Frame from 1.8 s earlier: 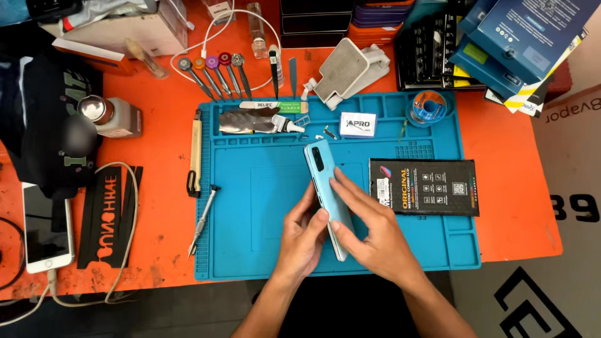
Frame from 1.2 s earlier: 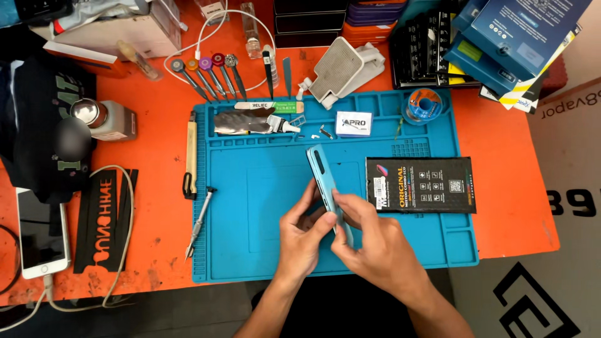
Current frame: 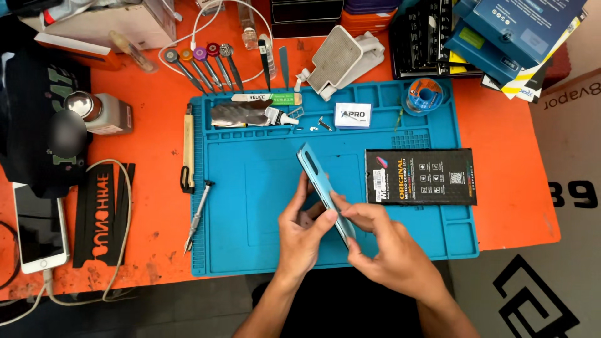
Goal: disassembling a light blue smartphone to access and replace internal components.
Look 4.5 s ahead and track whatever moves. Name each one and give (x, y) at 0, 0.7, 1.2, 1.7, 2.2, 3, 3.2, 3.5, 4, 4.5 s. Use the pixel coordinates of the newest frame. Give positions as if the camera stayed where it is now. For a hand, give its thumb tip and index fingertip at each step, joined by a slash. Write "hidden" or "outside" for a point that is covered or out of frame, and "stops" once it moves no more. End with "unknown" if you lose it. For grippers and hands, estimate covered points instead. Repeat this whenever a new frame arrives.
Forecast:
light blue smartphone (main body): (326, 196) (328, 192) (326, 191) (314, 193) (312, 192) (307, 196) (306, 196) (308, 199) (312, 199) (320, 199)
phone back cover (light blue outside, gray inside): (328, 192) (330, 190) (328, 189) (316, 190) (313, 188) (309, 189) (307, 191) (310, 193) (315, 194) (322, 194)
left hand: (332, 212)/(308, 170) (348, 220)/(313, 164) (344, 220)/(310, 165) (329, 214)/(293, 165) (324, 209)/(291, 162) (319, 215)/(272, 157) (319, 217)/(258, 154) (322, 215)/(272, 157) (311, 205)/(270, 162) (296, 201)/(273, 169)
right hand: (346, 244)/(341, 217) (355, 237)/(350, 227) (354, 232)/(352, 227) (341, 241)/(346, 211) (341, 236)/(332, 209) (344, 225)/(333, 205) (338, 236)/(329, 215) (342, 235)/(336, 219) (347, 232)/(343, 216) (357, 232)/(357, 218)

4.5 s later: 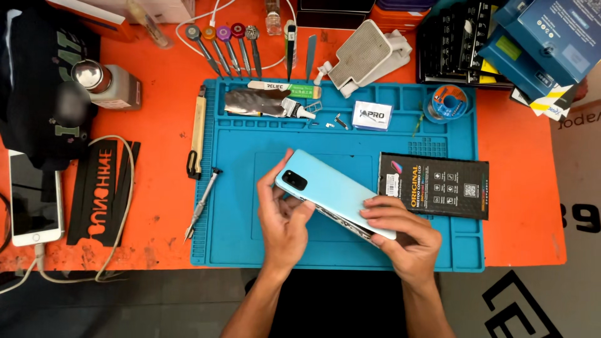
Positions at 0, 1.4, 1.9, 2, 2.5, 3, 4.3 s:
light blue smartphone (main body): (334, 200) (373, 208) (370, 226) (368, 213) (363, 216) (393, 240) (359, 251)
phone back cover (light blue outside, gray inside): (337, 195) (373, 202) (372, 198) (354, 164) (348, 163) (274, 145) (333, 176)
left hand: (310, 199)/(288, 164) (309, 236)/(314, 176) (311, 203)/(317, 194) (308, 201)/(311, 213) (302, 195)/(296, 220) (231, 181)/(245, 195) (272, 175)/(277, 167)
right hand: (369, 238)/(371, 223) (444, 236)/(436, 158) (448, 208)/(422, 157) (440, 201)/(420, 158) (399, 203)/(410, 163) (420, 221)/(418, 180) (373, 227)/(364, 178)

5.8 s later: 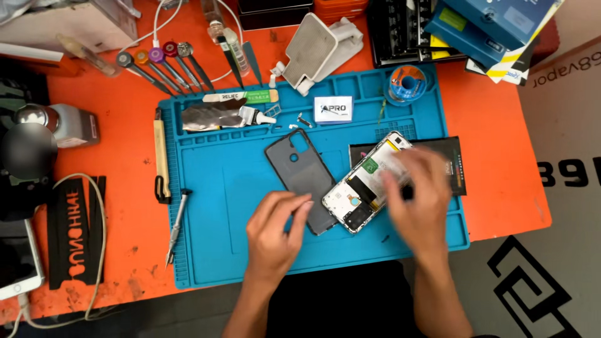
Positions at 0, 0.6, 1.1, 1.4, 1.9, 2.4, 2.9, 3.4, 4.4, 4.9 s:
left hand: (306, 202)/(310, 196) (326, 222)/(313, 222) (327, 220)/(305, 219) (333, 223)/(310, 218) (295, 222)/(300, 227) (308, 220)/(306, 212) (296, 226)/(309, 215) (296, 224)/(302, 214) (290, 217)/(298, 204) (324, 235)/(317, 204)
right hand: (386, 167)/(401, 147) (329, 215)/(327, 219) (332, 223)/(331, 222) (339, 217)/(340, 223) (364, 214)/(380, 216) (350, 218)/(363, 221) (351, 224)/(357, 222) (346, 223)/(347, 217) (326, 222)/(326, 201) (326, 226)/(327, 197)

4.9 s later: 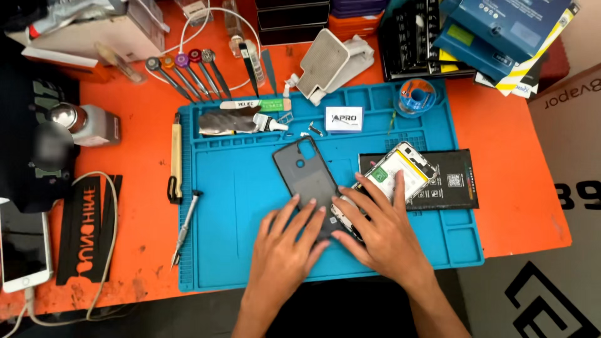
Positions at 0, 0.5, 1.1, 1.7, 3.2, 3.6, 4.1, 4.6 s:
light blue smartphone (main body): (383, 190) (383, 190) (383, 190) (383, 190) (353, 205) (351, 212) (353, 213) (339, 217)
phone back cover (light blue outside, gray inside): (308, 184) (303, 188) (307, 189) (253, 197) stops
left hand: (329, 242)/(324, 209) (308, 232)/(302, 210) (295, 224)/(292, 199) (311, 225)/(312, 220) (310, 232)/(283, 183) (298, 223)/(284, 187) (304, 226)/(318, 225) (321, 232)/(324, 212)
right hand: (331, 231)/(334, 202) (331, 228)/(334, 205) (333, 230)/(328, 210) (356, 219)/(350, 208) (388, 205)/(402, 178) (385, 216)/(401, 203) (386, 216)/(381, 195) (367, 235)/(364, 208)

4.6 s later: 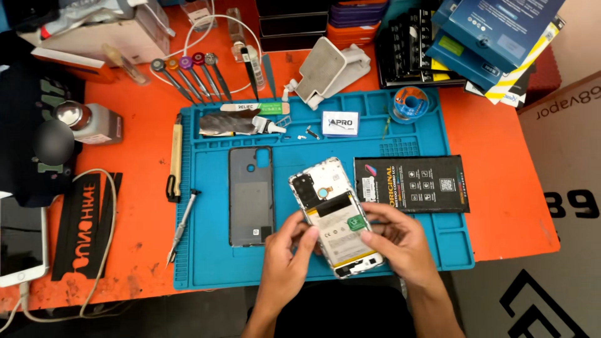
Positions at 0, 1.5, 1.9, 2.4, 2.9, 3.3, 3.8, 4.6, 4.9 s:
light blue smartphone (main body): (335, 218) (313, 209) (314, 211) (315, 211) (318, 211) (334, 212) (342, 209) (340, 214) (340, 215)
left hand: (317, 230)/(321, 211) (317, 233)/(292, 197) (315, 234)/(291, 199) (313, 237)/(290, 201) (310, 236)/(293, 198) (311, 235)/(312, 219) (309, 233)/(311, 224) (311, 237)/(311, 228) (309, 235)/(311, 229)
right hand: (362, 235)/(360, 209) (350, 220)/(352, 220) (359, 216)/(359, 215) (377, 212)/(373, 232) (355, 220)/(354, 200) (356, 225)/(353, 213) (363, 224)/(364, 210) stops

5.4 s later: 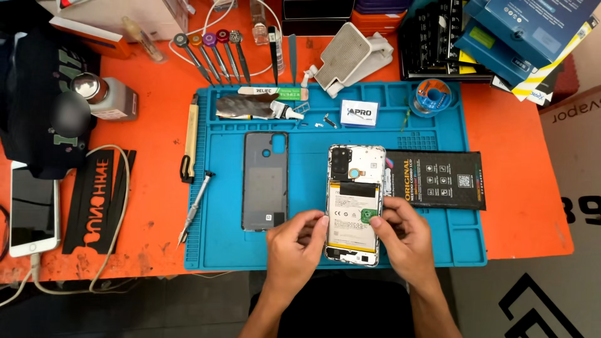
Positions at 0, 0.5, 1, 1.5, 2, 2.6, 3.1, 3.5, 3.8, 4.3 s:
light blue smartphone (main body): (355, 206) (356, 206) (356, 207) (355, 206) (354, 209) (354, 206) (355, 210) (358, 208) (355, 211) (377, 207)
left hand: (323, 221)/(323, 217) (323, 221)/(326, 218) (324, 223)/(327, 223) (321, 223)/(325, 218) (325, 223)/(325, 220) (324, 223)/(326, 220) (324, 223)/(324, 221) (328, 223)/(326, 219) (355, 236)/(332, 184) (297, 195)/(293, 181)
right hand: (374, 220)/(377, 205) (377, 221)/(380, 205) (376, 221)/(381, 204) (374, 220)/(376, 204) (374, 220)/(377, 206) (372, 222)/(375, 205) (368, 226)/(372, 208) (370, 227)/(377, 209) (365, 237)/(371, 202) (388, 214)/(400, 184)

